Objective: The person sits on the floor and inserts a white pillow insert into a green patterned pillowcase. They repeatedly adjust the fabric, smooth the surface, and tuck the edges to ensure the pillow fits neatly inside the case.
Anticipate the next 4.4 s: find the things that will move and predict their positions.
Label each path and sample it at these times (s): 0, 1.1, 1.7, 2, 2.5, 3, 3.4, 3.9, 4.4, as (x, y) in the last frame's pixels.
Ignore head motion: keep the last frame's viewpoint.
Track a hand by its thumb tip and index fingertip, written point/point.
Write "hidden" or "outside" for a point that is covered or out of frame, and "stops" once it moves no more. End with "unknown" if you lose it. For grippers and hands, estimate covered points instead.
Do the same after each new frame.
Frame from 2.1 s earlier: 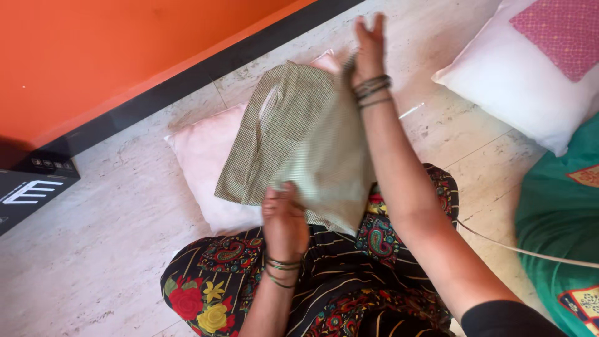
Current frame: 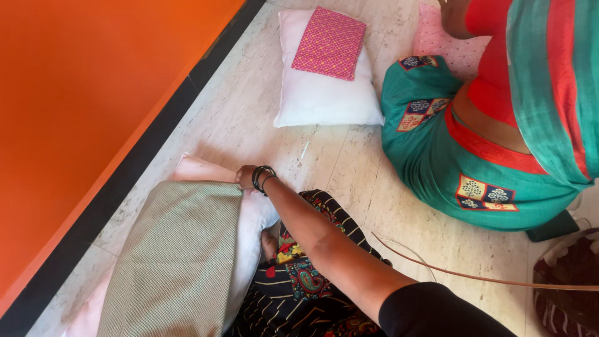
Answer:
green checked pillowcase: hidden (172, 308) (148, 301) (91, 252) (183, 254) (192, 264) (197, 255) (203, 247) (206, 256)
right hand: (242, 188)/(239, 185) (262, 275)/(263, 266) (189, 169)/(177, 162) (180, 126)/(176, 124) (270, 198)/(265, 204) (203, 277)/(197, 247) (196, 241)/(185, 218) (170, 288)/(155, 265) (206, 176)/(213, 157)

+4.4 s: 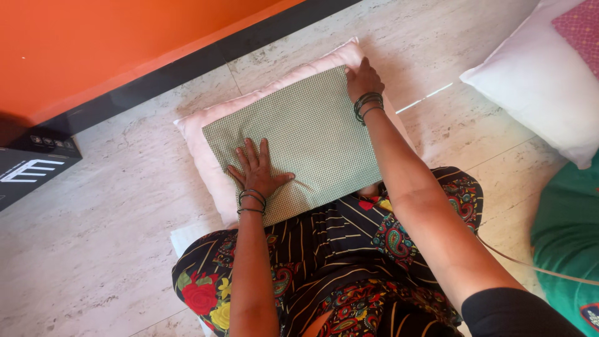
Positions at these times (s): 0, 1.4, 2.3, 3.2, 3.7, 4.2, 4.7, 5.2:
green checked pillowcase: (295, 145) (308, 153) (297, 119) (301, 131) (301, 132) (294, 131) (291, 129) (297, 127)
left hand: (295, 178)/(262, 139) (202, 164)/(208, 151) (279, 178)/(250, 147) (261, 154)/(238, 133) (246, 119)/(224, 122) (203, 107)/(185, 114) (212, 110)/(198, 111) (251, 139)/(222, 115)
right hand: (343, 74)/(361, 59) (389, 65)/(382, 54) (261, 179)/(261, 147) (366, 95)/(377, 89) (346, 76)/(365, 61) (344, 72)/(366, 58) (344, 72)/(365, 55) (351, 72)/(371, 56)

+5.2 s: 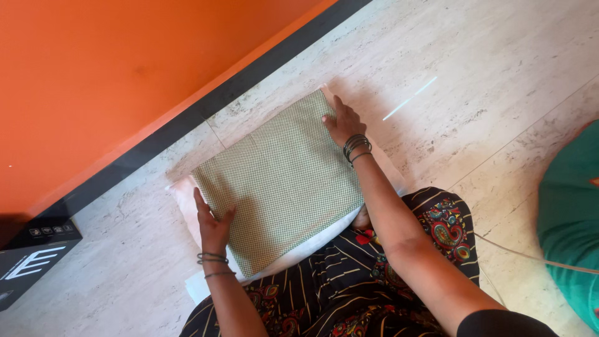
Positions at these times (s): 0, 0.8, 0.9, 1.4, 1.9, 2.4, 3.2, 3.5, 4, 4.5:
green checked pillowcase: (278, 183) (284, 191) (284, 190) (285, 194) (287, 191) (285, 190) (271, 181) (265, 188) (272, 180) (260, 182)
left hand: (234, 206)/(201, 189) (240, 187)/(213, 172) (250, 166)/(227, 152) (260, 167)/(239, 156) (260, 169)/(241, 158) (297, 185)/(274, 164) (284, 171)/(262, 154) (283, 198)/(253, 175) (273, 245)/(225, 212) (230, 252)/(191, 237)
right hand: (322, 117)/(338, 96) (270, 157)/(277, 132) (259, 161)/(260, 136) (305, 110)/(316, 112) (262, 143)/(270, 136) (271, 151)/(277, 135) (277, 142)/(286, 121) (296, 158)/(311, 125) (342, 192)/(346, 136) (340, 179)/(351, 161)

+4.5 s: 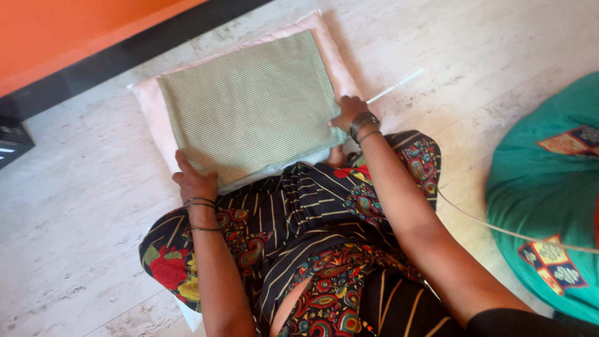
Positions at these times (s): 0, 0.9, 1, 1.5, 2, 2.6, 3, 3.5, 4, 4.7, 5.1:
green checked pillowcase: (251, 110) (261, 97) (259, 94) (263, 94) (273, 110) (274, 102) (273, 104) (263, 108) (269, 111) (257, 105) (266, 110)
left hand: (212, 176)/(173, 154) (266, 161)/(228, 133) (266, 160)/(228, 132) (254, 152)/(228, 132) (244, 142)/(223, 126) (243, 145)/(219, 126) (243, 138)/(218, 123) (241, 139)/(215, 124) (283, 164)/(263, 131) (202, 133)/(166, 120) (245, 94)/(215, 79)
right hand: (329, 121)/(342, 106) (284, 122)/(292, 94) (307, 100)/(326, 80) (281, 136)/(286, 106) (263, 149)/(262, 122) (206, 147)/(201, 119) (238, 71)/(243, 42) (333, 82)/(353, 65) (293, 146)/(295, 110) (308, 104)/(309, 75) (286, 129)/(282, 102)

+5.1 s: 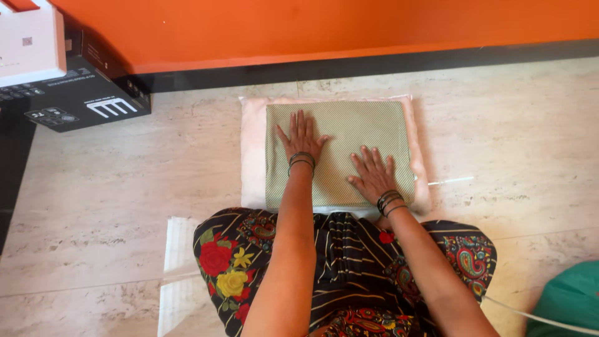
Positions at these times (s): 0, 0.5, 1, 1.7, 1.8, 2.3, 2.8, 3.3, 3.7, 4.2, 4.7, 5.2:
green checked pillowcase: (339, 154) (340, 153) (347, 153) (342, 151) (342, 149) (345, 146) (338, 149) (303, 141) (295, 156) (295, 160) (317, 175) (311, 173)
left hand: (328, 135)/(310, 114) (255, 136)/(233, 124) (130, 281)/(99, 319) (297, 181)/(264, 169) (305, 191)/(268, 176) (293, 183)/(286, 179) (278, 189)/(277, 183) (281, 193)/(281, 185) (284, 196)/(283, 188) (283, 197)/(288, 193) (333, 222)/(334, 217) (340, 229)/(342, 220)
right hand: (349, 177)/(354, 154) (351, 176)/(356, 154) (356, 174)/(361, 152) (387, 182)/(417, 160) (389, 182)/(422, 162) (404, 177)/(403, 177) (407, 176)/(407, 171) (301, 180)/(292, 166) (299, 180)/(296, 163) (293, 201)/(286, 189) (266, 188)/(266, 164) (317, 133)/(312, 122)

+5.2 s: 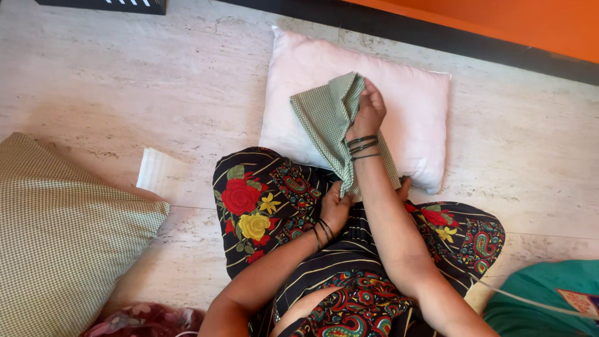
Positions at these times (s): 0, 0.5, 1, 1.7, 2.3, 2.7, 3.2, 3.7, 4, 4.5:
green checked pillowcase: (339, 131) (346, 136) (338, 147) (387, 147) (424, 76) (381, 105) (372, 103) (378, 104) stops
left hand: (350, 194)/(355, 186) (354, 198)/(357, 191) (362, 204)/(361, 198) (354, 203)/(356, 199) (348, 79)/(361, 74) (339, 128)/(344, 102) (358, 140)/(342, 94) (349, 139)/(341, 96) (356, 139)/(342, 94) (356, 141)/(342, 94)
right hand: (358, 91)/(357, 78) (316, 105)/(310, 93) (306, 109)/(301, 107) (418, 102)/(426, 96) (477, 122)/(484, 117) (371, 127)/(380, 108) (395, 119)/(416, 107) (337, 103)/(348, 82) (376, 91)/(392, 74) (428, 90)/(435, 83)

